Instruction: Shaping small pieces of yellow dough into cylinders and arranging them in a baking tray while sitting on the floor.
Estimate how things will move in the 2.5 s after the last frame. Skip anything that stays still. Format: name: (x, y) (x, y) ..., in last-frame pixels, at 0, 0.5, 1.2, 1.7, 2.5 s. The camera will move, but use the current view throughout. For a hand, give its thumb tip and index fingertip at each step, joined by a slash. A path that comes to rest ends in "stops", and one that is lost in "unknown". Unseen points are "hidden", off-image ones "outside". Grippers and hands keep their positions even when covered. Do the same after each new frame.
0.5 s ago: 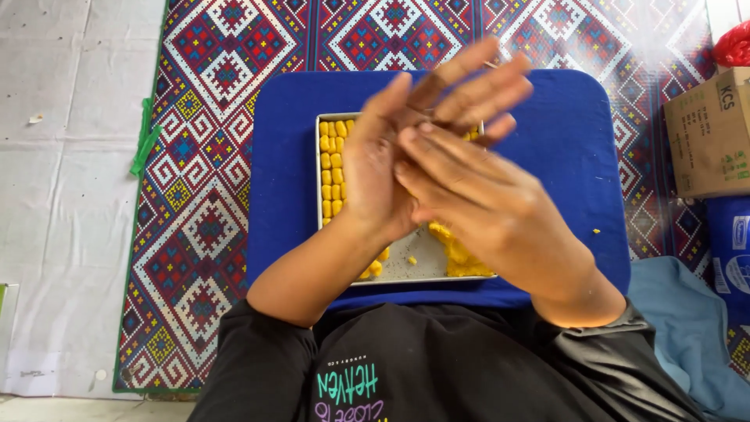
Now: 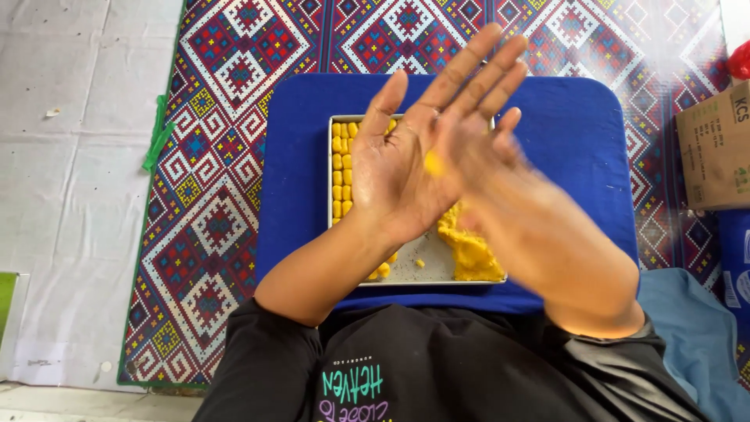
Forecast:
small yellow dough piece: (435, 163) (418, 202) (434, 148) (418, 169) (473, 151)
left hand: (407, 76)/(496, 37) (439, 89)/(517, 61) (422, 79)/(504, 51) (425, 80)/(511, 52) (431, 88)/(506, 72)
right hand: (455, 235)/(437, 177) (438, 278)/(399, 216) (460, 234)/(436, 164) (443, 250)/(418, 185) (483, 174)/(479, 122)

